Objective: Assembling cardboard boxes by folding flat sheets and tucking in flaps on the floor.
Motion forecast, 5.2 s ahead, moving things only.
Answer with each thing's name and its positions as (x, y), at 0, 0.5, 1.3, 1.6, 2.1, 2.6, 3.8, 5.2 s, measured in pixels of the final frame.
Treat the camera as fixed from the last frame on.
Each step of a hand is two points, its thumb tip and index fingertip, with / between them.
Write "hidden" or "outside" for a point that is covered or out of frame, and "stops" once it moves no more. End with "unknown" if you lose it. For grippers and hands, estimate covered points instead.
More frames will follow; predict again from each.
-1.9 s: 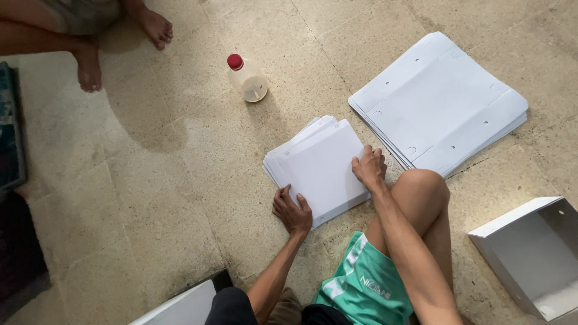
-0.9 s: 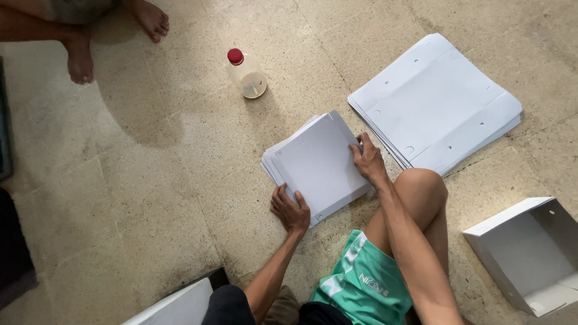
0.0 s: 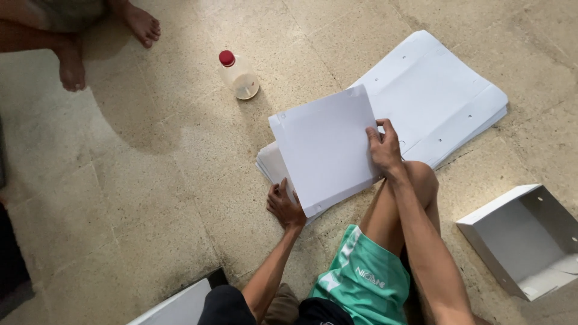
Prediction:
white and grey cardboard lid sheet: (327, 150) (433, 164) (562, 311) outside outside (546, 278) (551, 280) (561, 274)
deep open cardboard box: (522, 242) (522, 242) (522, 242) (539, 245) (547, 196) (535, 168) (537, 170) (554, 174)
left hand: (295, 190)/(285, 178) (295, 190)/(285, 177) (450, 218)/(458, 203) (500, 264)/(506, 260) (512, 216)/(514, 213) (498, 187)/(497, 185) (499, 187)/(513, 177) outside
right hand: (369, 128)/(370, 125) (496, 165)/(500, 160) outside outside outside (519, 247)/(525, 249) outside outside/(534, 324)

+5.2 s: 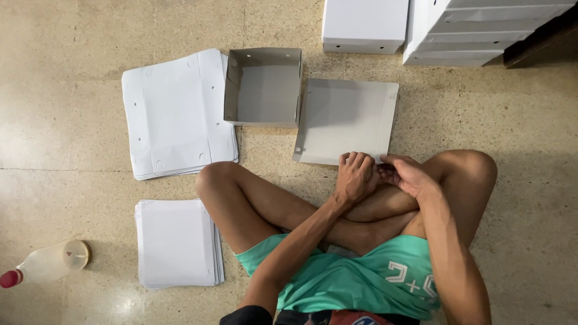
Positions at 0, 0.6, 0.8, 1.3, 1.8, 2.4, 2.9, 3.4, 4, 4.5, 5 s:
white and grey cardboard lid sheet: (347, 121) (347, 117) (347, 114) (346, 112) (345, 112) (345, 112) (343, 120) (343, 130) (343, 132) (339, 129) (323, 129)
deep open cardboard box: (263, 87) (263, 87) (263, 87) (263, 87) (263, 87) (263, 87) (263, 87) (263, 87) (259, 80) (270, 45) (269, 48)
left hand: (375, 167)/(371, 166) (370, 160)/(368, 160) (371, 157)/(370, 157) (367, 154)/(371, 152) (364, 155)/(368, 152) (364, 156)/(368, 153) (367, 166)/(375, 156) (370, 178)/(377, 163) (275, 114)/(272, 106) (283, 90)/(273, 76) (335, 174)/(335, 161)
right hand: (380, 157)/(378, 160) (379, 157)/(380, 161) (379, 155)/(380, 157) (376, 154)/(377, 155) (374, 156)/(373, 156) (374, 156)/(371, 158) (379, 153)/(378, 160) (382, 158)/(383, 164) (379, 164)/(385, 169) (374, 164)/(378, 167) (361, 160)/(360, 164)

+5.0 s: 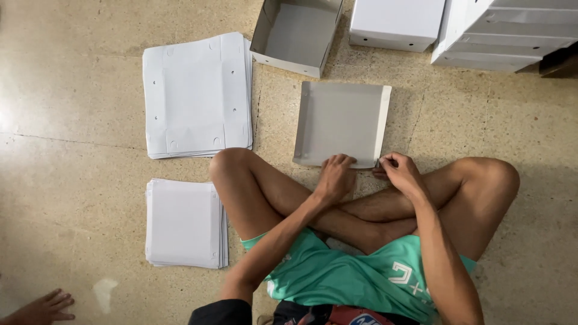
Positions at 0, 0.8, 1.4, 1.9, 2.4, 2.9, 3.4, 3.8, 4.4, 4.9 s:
white and grey cardboard lid sheet: (342, 125) (336, 126) (338, 125) (336, 125) (337, 131) (336, 137) (335, 134) (336, 137) (335, 153) (333, 156)
left hand: (351, 172)/(351, 159) (369, 168)/(369, 168) (365, 165)/(369, 161) (364, 165)/(368, 160) (363, 161)/(366, 159) (364, 162)/(365, 160) (380, 108)/(372, 104) (379, 98)/(376, 97) (373, 121)/(373, 118) (372, 132)/(373, 129)
right hand: (379, 160)/(377, 164) (374, 165)/(373, 166) (373, 166)/(372, 167) (371, 166)/(373, 167) (367, 172)/(374, 181) (374, 168)/(379, 182) (366, 172)/(376, 178) (372, 171)/(376, 185) (379, 143)/(382, 144) (380, 125)/(378, 128)

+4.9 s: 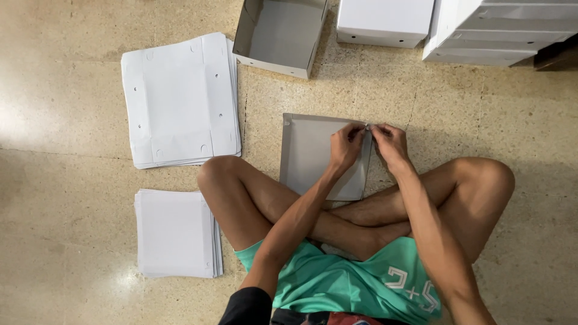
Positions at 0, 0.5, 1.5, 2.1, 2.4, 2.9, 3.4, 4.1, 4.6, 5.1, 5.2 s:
white and grey cardboard lid sheet: (324, 158) (324, 158) (325, 159) (324, 159) (324, 159) (324, 158) (326, 158) (341, 131) (353, 125) (338, 132) (339, 133)
left hand: (363, 133)/(364, 129) (364, 133)/(366, 128) (365, 136)/(369, 130) (365, 135)/(369, 127) (366, 137)/(369, 130) (361, 137)/(365, 132) (357, 135)/(362, 132) (354, 133)/(359, 127) (307, 138)/(295, 122) (288, 138)/(287, 131) (291, 135)/(288, 126)
right hand: (371, 126)/(369, 129) (371, 127)/(369, 130) (373, 129)/(371, 133) (370, 128)/(370, 135) (370, 129)/(371, 134) (366, 125)/(371, 132) (372, 128)/(376, 138) (387, 137)/(393, 135) (373, 178)/(377, 179) (387, 139)/(399, 127) (385, 140)/(395, 133)

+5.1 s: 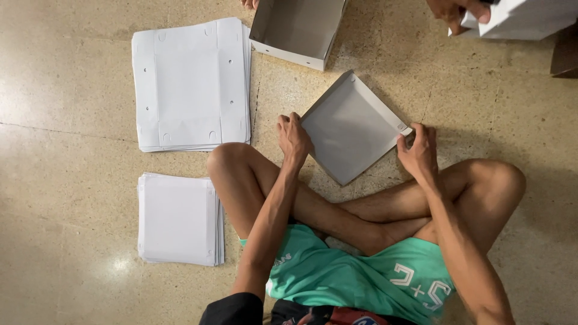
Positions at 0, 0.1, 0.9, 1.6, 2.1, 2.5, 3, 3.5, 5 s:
white and grey cardboard lid sheet: (350, 128) (351, 129) (337, 126) (333, 124) (331, 124) (331, 122) (334, 117) stops
left hand: (299, 132)/(298, 124) (302, 129)/(299, 119) (373, 185)/(369, 170) (366, 175)/(365, 171) (362, 170)/(361, 168) (360, 160)/(356, 165) (361, 160)/(358, 162) (354, 161)/(358, 157) (358, 164)/(363, 161)
right hand: (400, 139)/(412, 127) (397, 139)/(408, 132) (372, 166)/(372, 170) (370, 165)/(370, 168) (367, 163)/(369, 169) (367, 162)/(369, 165) stops

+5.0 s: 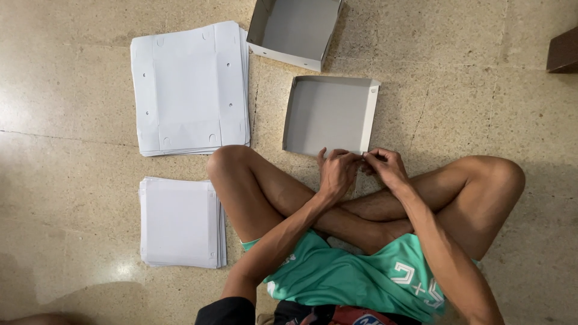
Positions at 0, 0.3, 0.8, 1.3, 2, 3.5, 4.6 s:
white and grey cardboard lid sheet: (331, 116) (328, 115) (328, 114) (332, 116) (332, 119) (345, 130) (346, 127)
left hand: (355, 162)/(360, 159) (352, 159)/(356, 156) (355, 158)/(358, 155) (355, 160)/(360, 156) (357, 163)/(361, 159) (306, 159)/(301, 161) (307, 154)/(301, 154)
right hand: (363, 155)/(363, 160) (360, 156)/(361, 159) (361, 155)/(361, 159) (366, 155)/(364, 160) (367, 156)/(365, 162) (373, 163)/(386, 177) (371, 163)/(382, 172)

